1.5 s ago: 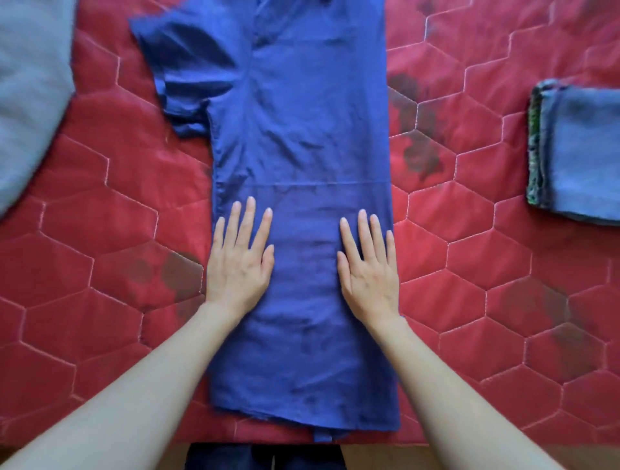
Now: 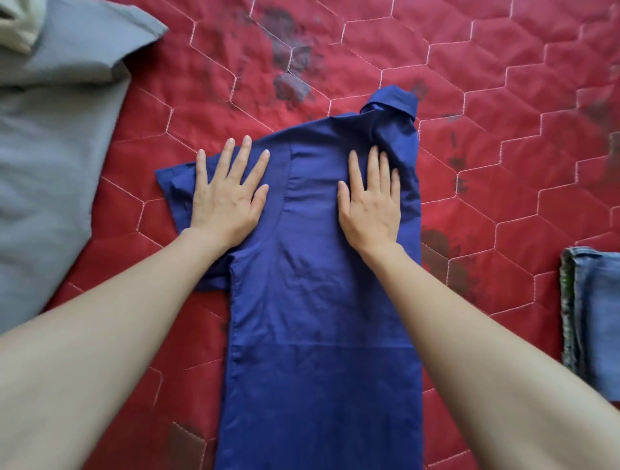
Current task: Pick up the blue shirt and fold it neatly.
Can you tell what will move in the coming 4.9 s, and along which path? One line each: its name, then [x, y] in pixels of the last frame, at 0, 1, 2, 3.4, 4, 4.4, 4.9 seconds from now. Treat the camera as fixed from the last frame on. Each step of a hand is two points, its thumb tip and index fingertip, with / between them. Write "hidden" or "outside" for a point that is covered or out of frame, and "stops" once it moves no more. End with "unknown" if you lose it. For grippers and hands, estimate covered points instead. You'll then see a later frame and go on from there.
blue short-sleeved shirt: [325, 325] [337, 318] [339, 317] [326, 331] [326, 326] [330, 324] [322, 322]
left hand: [263, 186]/[262, 153] [162, 170]/[168, 167] [152, 166]/[164, 159] [261, 285]/[266, 255] [248, 282]/[241, 271] [249, 289]/[242, 261] [248, 275]/[254, 261]
right hand: [344, 182]/[357, 153] [222, 260]/[218, 266] [228, 278]/[225, 281] [291, 187]/[307, 155] [230, 154]/[234, 148] [252, 170]/[267, 138] [292, 190]/[308, 163]

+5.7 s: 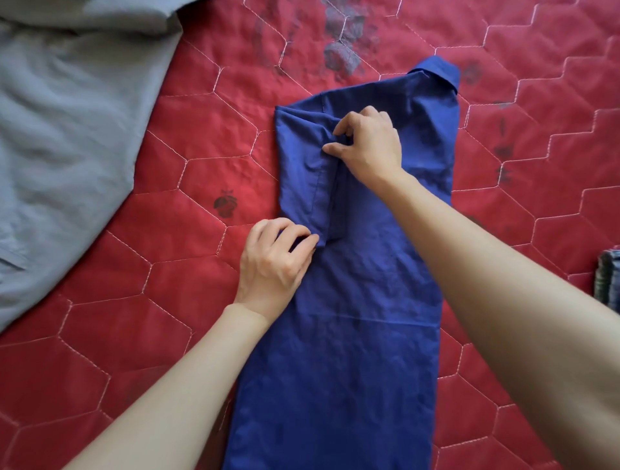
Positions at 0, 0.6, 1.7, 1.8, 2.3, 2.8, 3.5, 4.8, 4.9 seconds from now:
blue short-sleeved shirt: [351, 298] [353, 299] [343, 290] [343, 290] [343, 290] [343, 290] [343, 303] [344, 386] [343, 353]
left hand: [306, 234]/[309, 233] [309, 249]/[314, 222] [274, 405]/[284, 361] [263, 442]/[272, 394] outside outside outside outside outside
right hand: [324, 143]/[337, 133] [333, 120]/[341, 94] [343, 394]/[349, 355] [337, 435]/[343, 394] outside outside outside outside outside

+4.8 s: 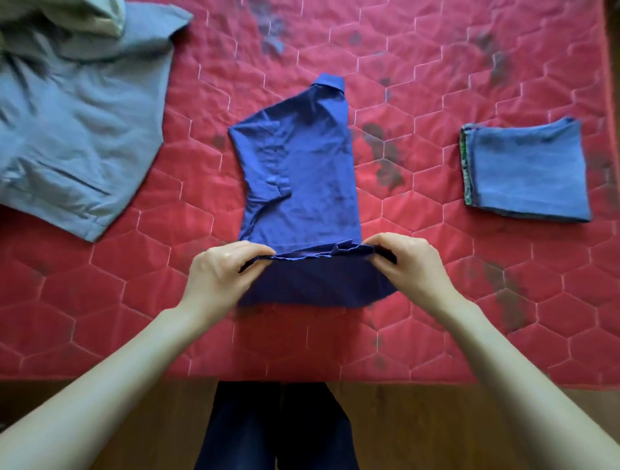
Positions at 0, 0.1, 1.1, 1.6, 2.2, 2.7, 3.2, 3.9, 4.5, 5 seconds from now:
blue short-sleeved shirt: [302, 213] [302, 204] [296, 167] [295, 167] [292, 164] [290, 150] [290, 155] [292, 174] [300, 246] [303, 220]
left hand: [269, 262]/[271, 255] [268, 224]/[270, 220] [264, 179]/[258, 160] [245, 127]/[230, 122] [239, 128]/[229, 119] [285, 178]/[285, 156] [264, 243]/[258, 211] [244, 238]/[255, 237] [243, 304]/[252, 290] [250, 188]/[250, 174]
right hand: [376, 257]/[363, 248] [367, 219]/[356, 214] [323, 159]/[334, 136] [337, 137]/[354, 126] [343, 121]/[344, 125] [296, 170]/[294, 150] [335, 226]/[352, 201] [342, 239]/[335, 237] [363, 300]/[361, 293] [339, 178]/[340, 171]

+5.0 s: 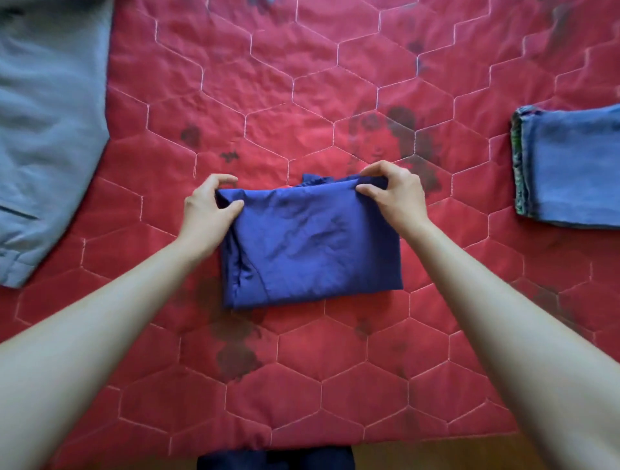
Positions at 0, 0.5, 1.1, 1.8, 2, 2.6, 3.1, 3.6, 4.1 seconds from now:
blue short-sleeved shirt: [312, 242] [305, 238] [304, 230] [298, 232] [300, 233] [300, 236] [299, 254] [412, 254] outside
left hand: [239, 202]/[238, 181] [218, 206]/[218, 188] [294, 245]/[288, 213] [258, 229]/[247, 201] [261, 230]/[247, 201] [249, 235]/[224, 209] [239, 256]/[226, 235] [364, 255]/[351, 222] [585, 304]/[579, 272]
right hand: [360, 186]/[361, 175] [347, 173]/[344, 166] [344, 166]/[341, 162] [325, 211]/[333, 183] [347, 201]/[363, 174] [344, 226]/[366, 189] [342, 245]/[364, 213] [458, 252]/[487, 221] outside

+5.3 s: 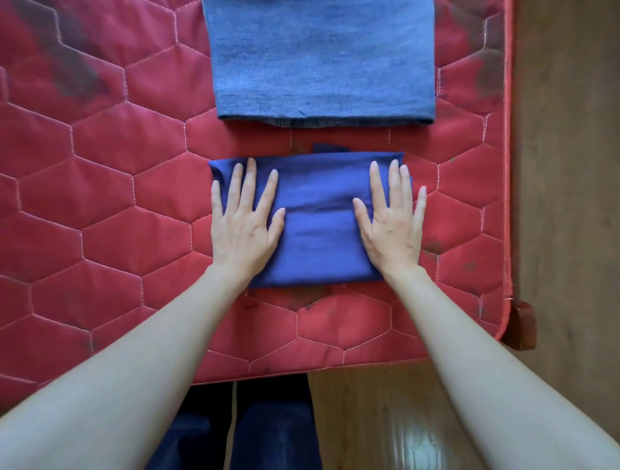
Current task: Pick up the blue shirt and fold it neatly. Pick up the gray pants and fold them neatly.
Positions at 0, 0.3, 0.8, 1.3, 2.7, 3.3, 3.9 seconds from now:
left hand: [278, 208]/[269, 174] [257, 201]/[248, 175] [107, 255]/[100, 231] outside outside unknown
right hand: [361, 200]/[379, 168] [365, 187]/[378, 163] [206, 222]/[207, 203] outside outside unknown

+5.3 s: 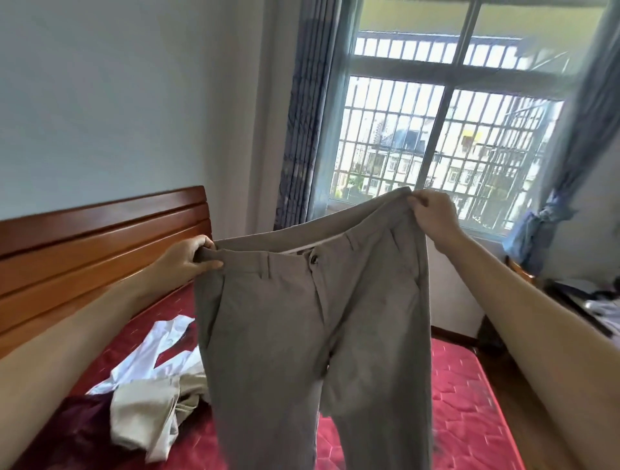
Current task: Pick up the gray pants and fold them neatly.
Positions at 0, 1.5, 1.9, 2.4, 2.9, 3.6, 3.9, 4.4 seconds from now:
gray pants: [325, 344] [278, 428] [253, 457] outside outside [287, 339] [321, 353] [317, 417]
left hand: [225, 266]/[213, 258] [273, 323]/[280, 319] [264, 334]/[276, 329] [232, 433]/[240, 422] [222, 449]/[230, 442] [265, 261]/[265, 252] [276, 270]/[279, 269] [300, 313]/[306, 312]
right hand: [410, 197]/[404, 198] [297, 340]/[297, 330] [285, 368]/[271, 347] [306, 424]/[299, 403] [281, 457]/[288, 457] [337, 265]/[333, 261] [354, 260]/[353, 261] [367, 319]/[363, 317]

